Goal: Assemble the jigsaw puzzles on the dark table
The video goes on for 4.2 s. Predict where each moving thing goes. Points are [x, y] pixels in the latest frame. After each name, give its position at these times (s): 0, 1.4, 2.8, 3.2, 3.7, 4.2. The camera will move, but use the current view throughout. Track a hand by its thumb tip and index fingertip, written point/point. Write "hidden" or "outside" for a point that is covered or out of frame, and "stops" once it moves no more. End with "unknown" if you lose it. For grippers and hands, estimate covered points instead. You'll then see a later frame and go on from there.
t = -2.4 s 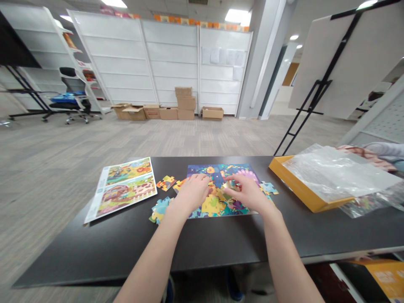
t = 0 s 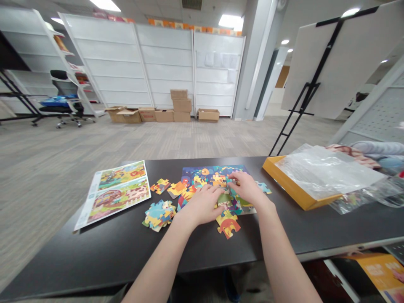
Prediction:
green tree puzzle piece: [224, 200] [197, 236] [196, 230] stops
green and yellow puzzle piece: hidden hidden [257, 227] [255, 226] [256, 224] [262, 233]
left hand: [225, 206]/[226, 195] [210, 223]/[211, 210] [259, 245]/[250, 220] [258, 241]/[251, 217] [259, 238]/[251, 218] [265, 246]/[255, 225]
right hand: [230, 182]/[228, 180] [242, 201]/[239, 191] [240, 189]/[242, 186] [240, 185]/[242, 184] [241, 194]/[241, 185] [237, 183]/[235, 179]

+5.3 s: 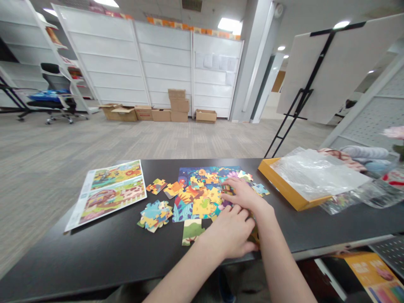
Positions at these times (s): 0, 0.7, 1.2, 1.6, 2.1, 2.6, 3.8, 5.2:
left hand: [259, 248]/[252, 223] [259, 248]/[251, 224] [259, 247]/[252, 225] [257, 241]/[250, 220] [257, 240]/[249, 222] [256, 239]/[248, 222] [256, 239]/[249, 220] [256, 255]/[250, 228]
right hand: [223, 195]/[222, 187] [222, 195]/[224, 192] [223, 192]/[227, 184] [231, 199]/[230, 187] [230, 179]/[233, 180] [227, 186]/[227, 181] [230, 186]/[225, 180] [253, 216]/[250, 203]

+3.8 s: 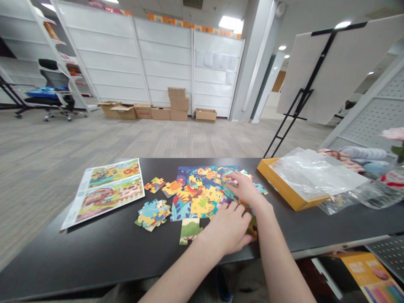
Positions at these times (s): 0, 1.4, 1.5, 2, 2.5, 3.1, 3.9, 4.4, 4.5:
green and yellow puzzle piece: [252, 229] [254, 239] [255, 241] [258, 241] [261, 241] [265, 243] [264, 242] [277, 243] [280, 242]
yellow puzzle piece: hidden [246, 207] [247, 207] [247, 209] [252, 210] [256, 212] [249, 194] hidden hidden
left hand: [254, 238]/[247, 220] [254, 255]/[248, 228] [253, 254]/[248, 228] [252, 253]/[248, 229] [252, 254]/[248, 230] [251, 252]/[250, 228] [258, 257]/[252, 232] [274, 258]/[261, 232] [276, 257]/[263, 232]
right hand: [229, 185]/[224, 179] [252, 216]/[248, 203] [252, 216]/[249, 203] [254, 219]/[250, 204] [257, 221]/[260, 211] [260, 229]/[262, 213] [255, 195]/[255, 195] [258, 192]/[257, 188] [261, 191]/[259, 188]

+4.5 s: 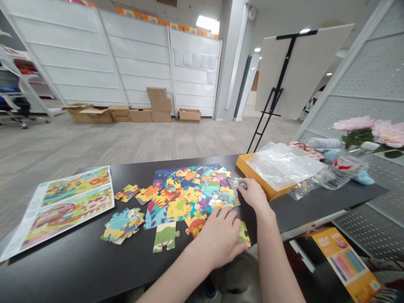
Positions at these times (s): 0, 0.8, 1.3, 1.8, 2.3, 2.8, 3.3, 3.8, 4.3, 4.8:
green and yellow puzzle piece: [244, 234] [242, 222] [234, 228] stops
light blue and yellow puzzle piece: [121, 221] [121, 221] [121, 221] [121, 227] [129, 220] [96, 232] [68, 236] [126, 247] [76, 240] [39, 260]
left hand: [250, 247]/[239, 225] [245, 229]/[234, 213] [226, 214]/[219, 197] [145, 207]/[148, 192] [117, 238]/[132, 209] [83, 252]/[102, 222] [57, 261]/[86, 221] [108, 279]/[136, 235] [56, 267]/[90, 226] [12, 293]/[50, 252]
right hand: [239, 186]/[238, 183] [225, 196]/[224, 189] [228, 194]/[231, 189] [211, 182]/[211, 182] [196, 179]/[196, 182] [204, 180]/[204, 184] [201, 182]/[202, 186] stops

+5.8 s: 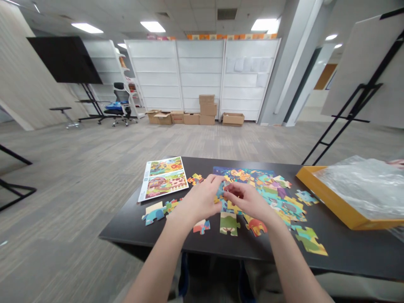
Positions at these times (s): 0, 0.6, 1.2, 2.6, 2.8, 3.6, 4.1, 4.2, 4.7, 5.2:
light blue and yellow puzzle piece: [221, 190] [206, 172] [206, 170] hidden hidden [206, 169] stops
left hand: [217, 202]/[226, 182] [208, 175]/[209, 173] [204, 174]/[204, 175] [216, 179]/[215, 169] [222, 173]/[222, 164] [209, 172]/[206, 166] [197, 179]/[198, 173] [197, 177]/[198, 172] [193, 206]/[198, 192] [198, 200]/[196, 197]
right hand: [223, 194]/[224, 199] [245, 186]/[244, 189] [251, 186]/[249, 190] [261, 185]/[258, 187] [262, 184]/[260, 186] [267, 184]/[264, 187] [263, 186]/[261, 189] [262, 185]/[260, 188] [258, 187]/[256, 189] [256, 189]/[255, 191]

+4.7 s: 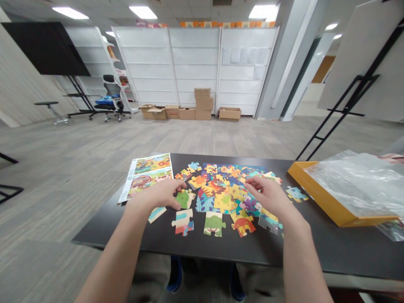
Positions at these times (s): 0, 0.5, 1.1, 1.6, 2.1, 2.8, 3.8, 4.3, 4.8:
green bush puzzle piece with cream edge: [184, 199] [185, 198] [227, 186] [274, 162] [267, 169] [264, 171] stops
left hand: [178, 206]/[186, 190] [182, 200]/[182, 196] [223, 186]/[218, 182] [233, 196]/[234, 193] [229, 192]/[228, 194] [218, 192]/[219, 193] [214, 188]/[215, 189] [212, 187]/[213, 188] [206, 184]/[208, 185]
right hand: [247, 185]/[245, 187] [245, 186]/[244, 189] [231, 189]/[231, 182] [274, 158]/[278, 165] [268, 163]/[271, 168] [263, 164]/[266, 169] [261, 175]/[265, 173] [258, 172]/[260, 168] [258, 172]/[261, 168]

